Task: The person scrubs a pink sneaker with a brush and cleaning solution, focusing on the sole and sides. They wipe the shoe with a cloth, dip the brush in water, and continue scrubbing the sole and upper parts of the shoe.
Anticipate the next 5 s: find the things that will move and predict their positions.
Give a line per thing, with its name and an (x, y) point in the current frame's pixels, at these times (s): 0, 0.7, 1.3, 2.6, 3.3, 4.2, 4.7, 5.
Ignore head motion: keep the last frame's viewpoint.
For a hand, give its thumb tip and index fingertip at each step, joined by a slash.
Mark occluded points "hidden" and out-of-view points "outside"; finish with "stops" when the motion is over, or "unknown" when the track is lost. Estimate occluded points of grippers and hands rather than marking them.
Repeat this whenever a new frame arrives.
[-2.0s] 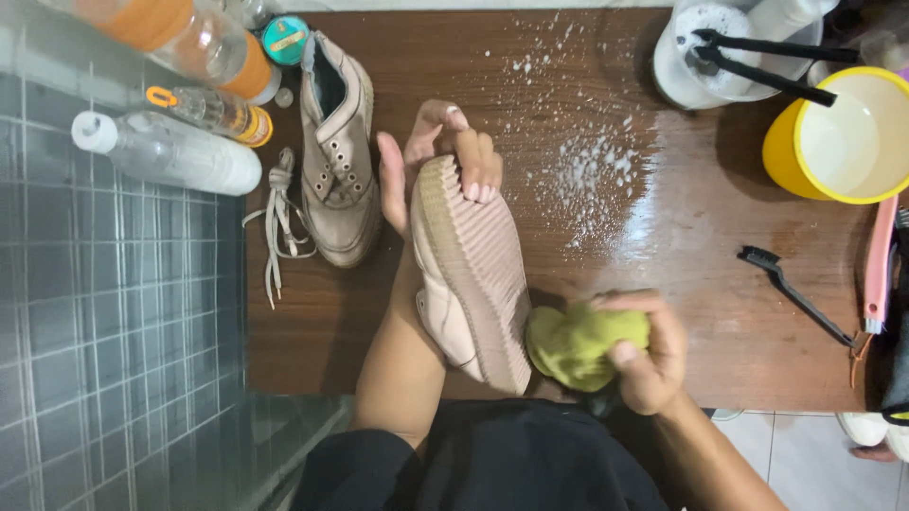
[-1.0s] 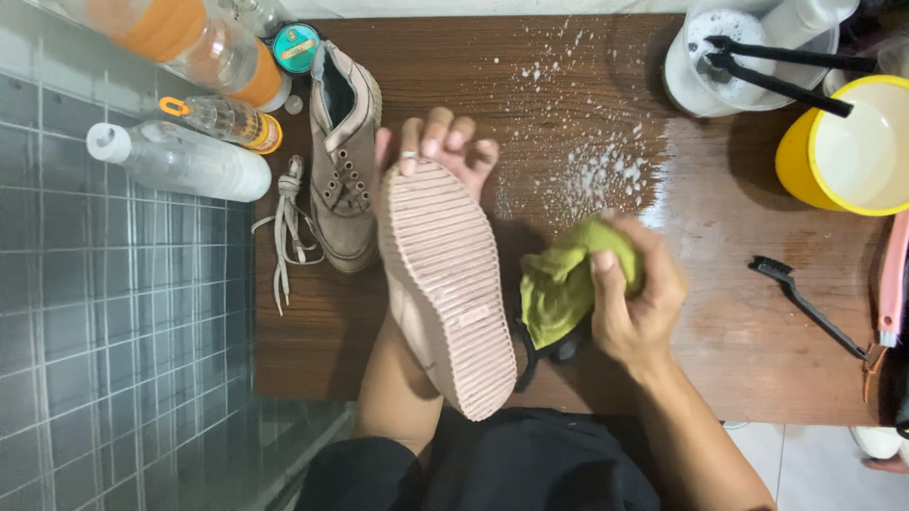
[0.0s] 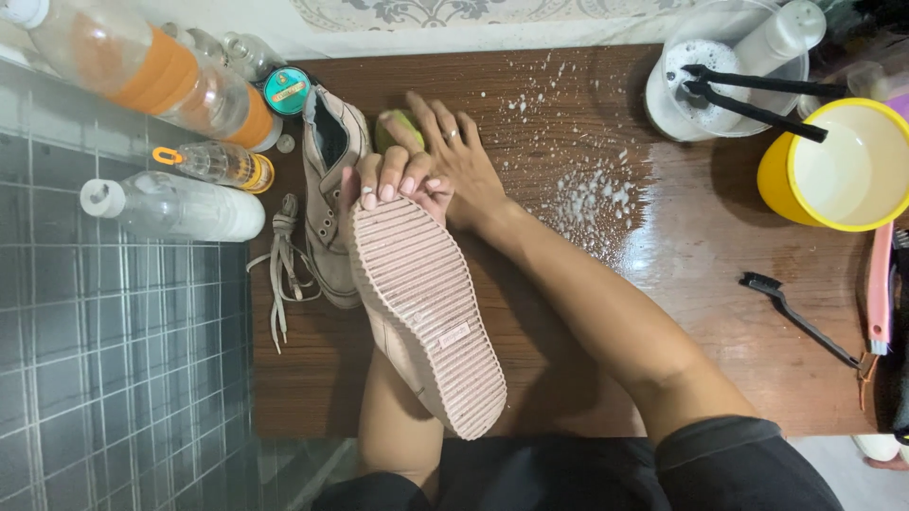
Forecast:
pink sneaker: (425, 312) (435, 304) (428, 304) (431, 301) (427, 296) (425, 293) (420, 290) (426, 300)
green cloth with dark trim: (399, 132) (546, 64) (520, 122) (571, 249) (583, 299) (523, 273) (526, 277) (505, 208)
left hand: (347, 169)/(367, 209) (370, 162)/(383, 198) (362, 161)/(371, 196) (362, 167)/(375, 201) (361, 163)/(374, 189) (364, 157)/(373, 192) (356, 156)/(369, 185) (358, 169)/(369, 197)
right hand: (421, 174)/(385, 118) (561, 90)/(569, 47) (557, 73)/(563, 108) (544, 302)/(543, 245) (583, 352)/(572, 334) (527, 304)/(508, 281) (545, 303)/(503, 280) (529, 251)/(499, 218)

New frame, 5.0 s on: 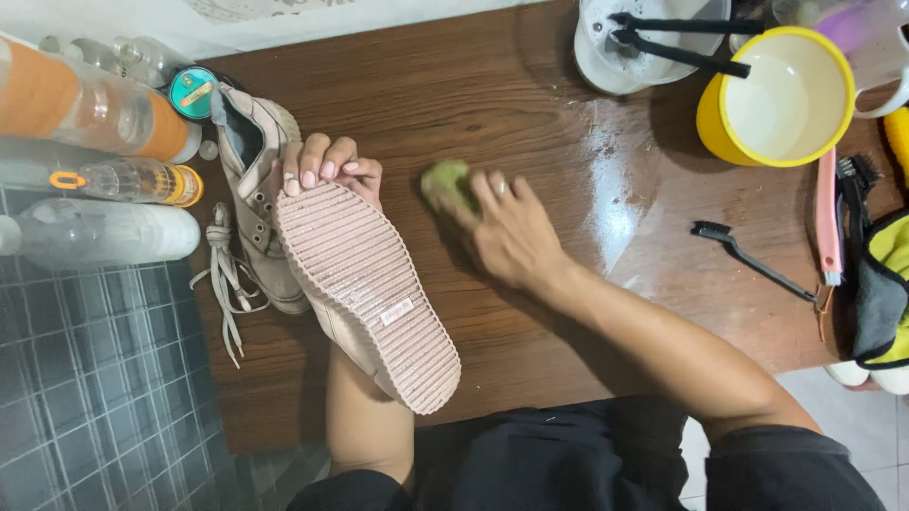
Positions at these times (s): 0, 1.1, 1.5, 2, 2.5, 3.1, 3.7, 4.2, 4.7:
pink sneaker: (368, 294) (369, 291) (372, 292) (413, 265) (440, 237) (473, 206) (474, 212) (525, 166) (535, 171)
green cloth with dark trim: (447, 187) (568, 95) (639, 141) (660, 130) (667, 162) stops
left hand: (270, 167)/(288, 195) (289, 153)/(294, 192) (283, 161)/(300, 196) (332, 137)/(359, 157) (317, 139)/(354, 139) (330, 126)/(392, 99) (333, 141)/(406, 109) (365, 126)/(381, 124) (391, 153)/(436, 82)
right hand: (480, 228)/(447, 198) (553, 111)/(571, 95) (625, 178)/(639, 124) (631, 172)/(659, 116) (498, 290)/(509, 218) (515, 269)/(581, 224) (516, 277)/(588, 224) (600, 210)/(541, 193) (556, 252)/(525, 269)

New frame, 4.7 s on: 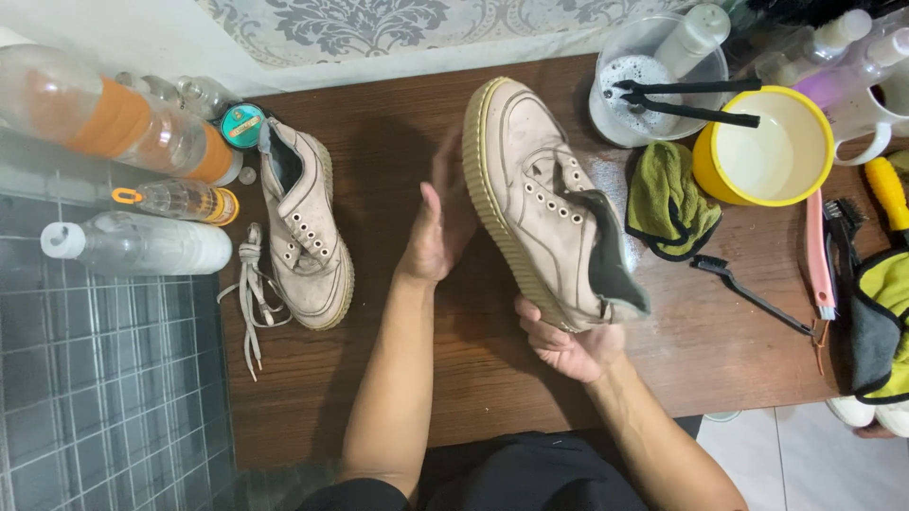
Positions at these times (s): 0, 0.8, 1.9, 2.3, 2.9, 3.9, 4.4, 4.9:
pink sneaker: (547, 206) (500, 200) (456, 228) (456, 226) (455, 227) (458, 256) (477, 282) (484, 279)
black long-handled brush: (692, 111) (692, 111) (692, 111) (692, 111) (666, 97) (571, 255) (561, 240) (558, 234)
left hand: (422, 184)/(462, 125) (398, 198)/(420, 130) (359, 179)/(406, 144) (357, 174)/(400, 142) (356, 172)/(404, 143) (396, 171)/(423, 160) (413, 216)/(431, 212) (415, 211)/(439, 210)
right hand: (566, 280)/(537, 296) (599, 252)/(543, 239) (736, 162)/(703, 117) (757, 79)/outside (699, 92)/(682, 91) (580, 250)/(569, 247) (535, 258)/(556, 244) (535, 245)/(549, 238)

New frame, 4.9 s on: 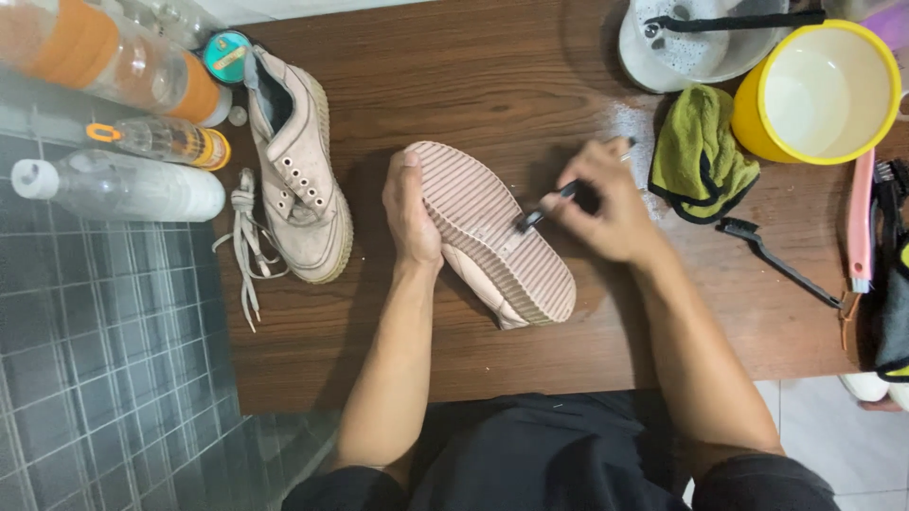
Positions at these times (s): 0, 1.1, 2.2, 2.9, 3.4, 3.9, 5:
black long-handled brush: (571, 189) (569, 172) (551, 169) (530, 176) (541, 165) (548, 173) (536, 170)
left hand: (414, 157)/(441, 158) (416, 166)/(445, 158) (411, 171)/(442, 161) stops
right hand: (545, 200)/(562, 192) (540, 184)/(557, 179) (524, 182)/(537, 180) (491, 192)/(507, 188) (506, 190)/(521, 184) (513, 187)/(529, 180) (500, 186)/(512, 183)

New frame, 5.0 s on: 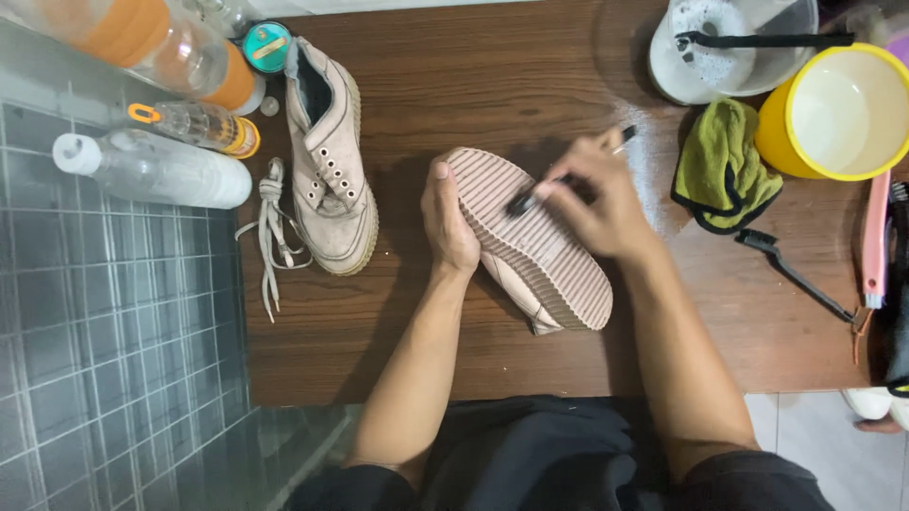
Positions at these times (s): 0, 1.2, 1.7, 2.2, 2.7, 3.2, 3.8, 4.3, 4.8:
pink sneaker: (525, 241) (519, 243) (506, 257) (498, 269) (511, 260) (518, 262) (516, 271) (502, 284) (503, 285)
black long-handled brush: (568, 175) (581, 170) (746, 42) (741, 50) (653, 97) (544, 121) (523, 137) (526, 151) (538, 149)
left hand: (443, 172)/(479, 157) (437, 163)/(473, 156) (441, 148)/(500, 150) (433, 165)/(494, 163) (452, 161)/(493, 156) (457, 158)/(500, 162) (465, 160)/(508, 168) (475, 167)/(505, 192) (486, 172)/(515, 196)
right hand: (534, 188)/(545, 186) (541, 182)/(549, 185) (777, 5)/(789, 15) (741, 37)/(753, 28) (620, 76)/(648, 106) (499, 120)/(521, 135) (487, 141)/(514, 158) (483, 159)/(520, 184) (487, 166)/(523, 186)

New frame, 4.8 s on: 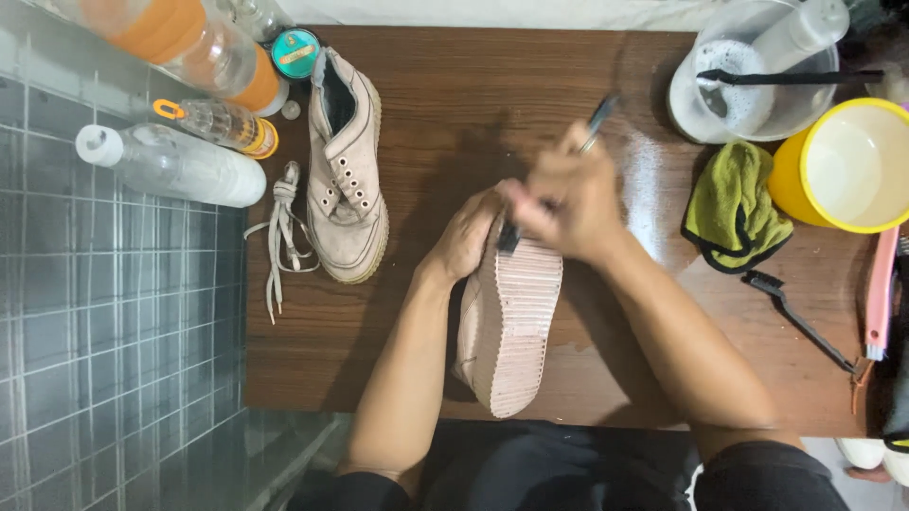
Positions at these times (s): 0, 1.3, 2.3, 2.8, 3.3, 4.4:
black long-handled brush: (555, 175) (586, 139) (533, 195) (534, 209) (569, 140) (557, 157)
left hand: (501, 193)/(528, 219) (503, 190)/(531, 192) (509, 204)/(542, 203) (501, 205)/(531, 218) (511, 197)/(533, 192) (503, 193)/(536, 199)
right hand: (503, 188)/(537, 210) (540, 134)/(572, 169) (484, 237)/(527, 233) (484, 245)/(517, 255) (517, 159)/(556, 180) (507, 177)/(539, 195)

